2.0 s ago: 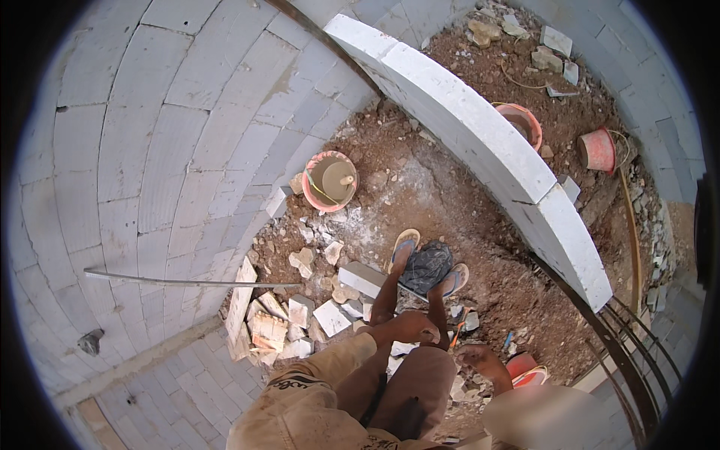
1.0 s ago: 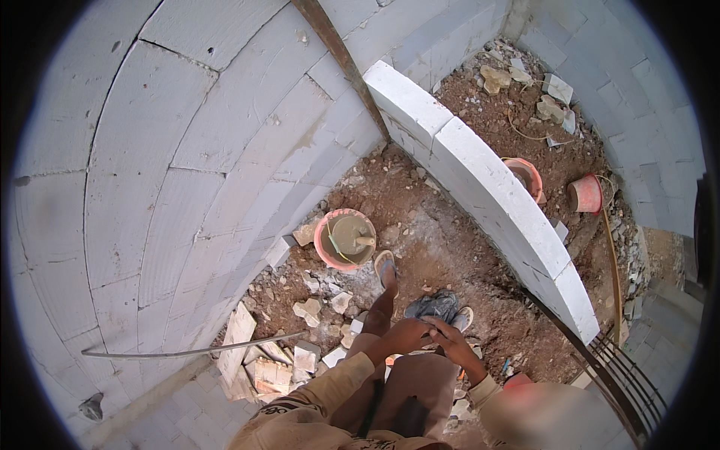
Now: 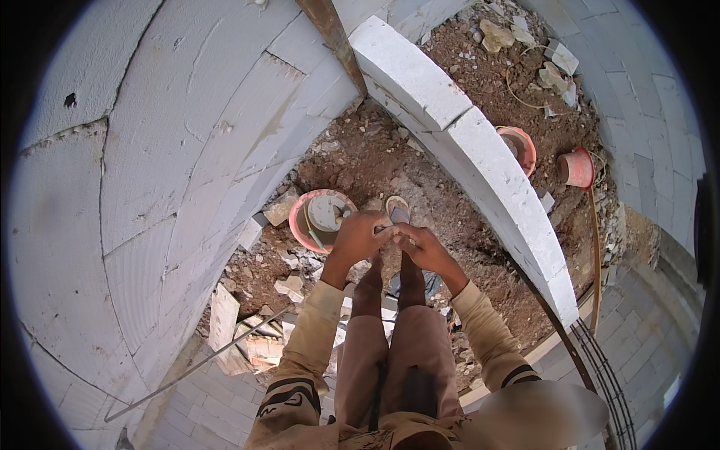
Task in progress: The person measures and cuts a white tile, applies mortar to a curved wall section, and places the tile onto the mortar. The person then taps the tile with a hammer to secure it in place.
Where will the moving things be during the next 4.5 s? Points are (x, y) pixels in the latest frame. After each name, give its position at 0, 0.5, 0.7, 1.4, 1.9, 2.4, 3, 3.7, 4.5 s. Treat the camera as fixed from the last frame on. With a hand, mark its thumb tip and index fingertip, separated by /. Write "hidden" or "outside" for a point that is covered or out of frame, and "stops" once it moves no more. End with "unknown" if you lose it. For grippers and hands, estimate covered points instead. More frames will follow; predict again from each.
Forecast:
thin white string line: (393, 229) (399, 170) (405, 176) (417, 179) (411, 171) (354, 187) (378, 274) (463, 388) outside
left hand: (391, 231)/(383, 218) (350, 84)/(351, 84) (343, 63)/(345, 63) (339, 56)/(344, 59) (316, 97)/(319, 96) (348, 300)/(347, 300) (297, 400)/(296, 396) (240, 372)/(239, 367) (262, 330)/(259, 320)
right hand: (401, 239)/(396, 227) (420, 211)/(416, 212) (424, 216)/(420, 219) (433, 226)/(429, 233) (432, 224)/(429, 231) (422, 220)/(419, 219) (394, 313)/(379, 315) (525, 398)/(525, 392) outside

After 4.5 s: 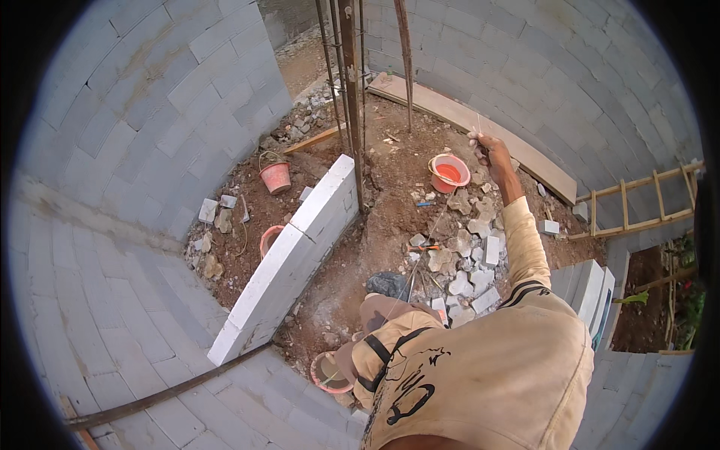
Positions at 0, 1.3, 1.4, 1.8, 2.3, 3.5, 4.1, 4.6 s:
thin white string line: (478, 130) (378, 240) (383, 244) (384, 242) (395, 250) (376, 239) (376, 207) (369, 227)
left hand: (365, 423)/(362, 423) (378, 246)/(379, 245) (380, 248)/(382, 247) (379, 245)/(379, 245) (384, 258)/(383, 252) (368, 252)/(369, 244) (371, 215)/(368, 207) (374, 232)/(362, 219)
right hand: (478, 135)/(468, 137) (392, 248)/(389, 248) (391, 251)/(389, 252) (389, 254)/(389, 255) (397, 228)/(389, 237) (384, 235)/(374, 239) (386, 203)/(380, 204) (386, 239)/(384, 230)

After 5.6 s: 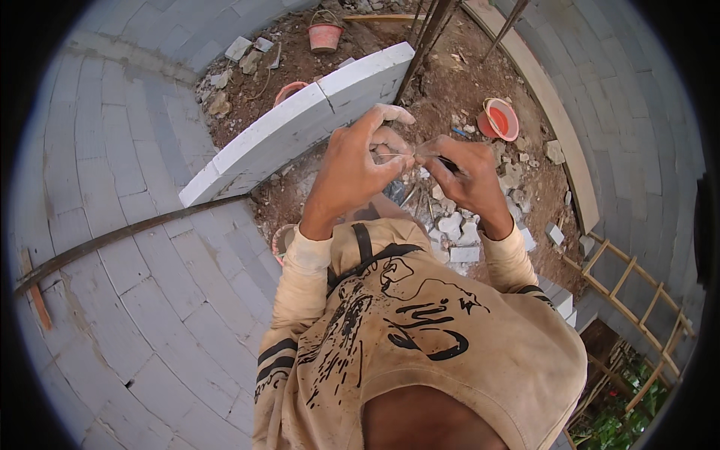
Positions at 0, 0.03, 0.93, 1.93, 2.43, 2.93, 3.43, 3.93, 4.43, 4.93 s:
thin white string line: (409, 156) (409, 155) (399, 141) (400, 150) (406, 150) (398, 156) (393, 158) (391, 157) (381, 156) (375, 152)
left hand: (407, 160)/(406, 122) (407, 160)/(405, 122) (395, 145)/(394, 110) (393, 150)/(390, 129) (396, 152)/(393, 139) (391, 162)/(389, 151) (385, 164)/(383, 156) (387, 163)/(382, 150) (376, 161)/(368, 153) (366, 152)/(358, 149)
right hand: (426, 162)/(426, 152) (425, 161)/(426, 151) (415, 143)/(415, 134) (411, 151)/(409, 144) (411, 147)/(410, 152) (402, 153)/(403, 162) (399, 158)/(399, 159) (397, 155)/(397, 165) (385, 155)/(387, 164) (384, 148)/(386, 153)

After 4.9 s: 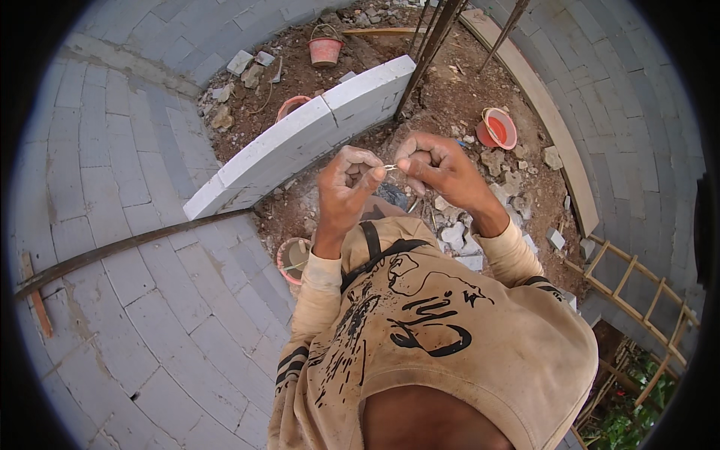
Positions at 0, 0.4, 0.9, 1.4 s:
left hand: (382, 168)/(374, 165) (376, 168)/(369, 166) (376, 180)/(368, 178) (365, 170)/(361, 164)
right hand: (399, 164)/(401, 169) (395, 168)/(398, 169) (397, 177)/(398, 170) (409, 160)/(399, 146)

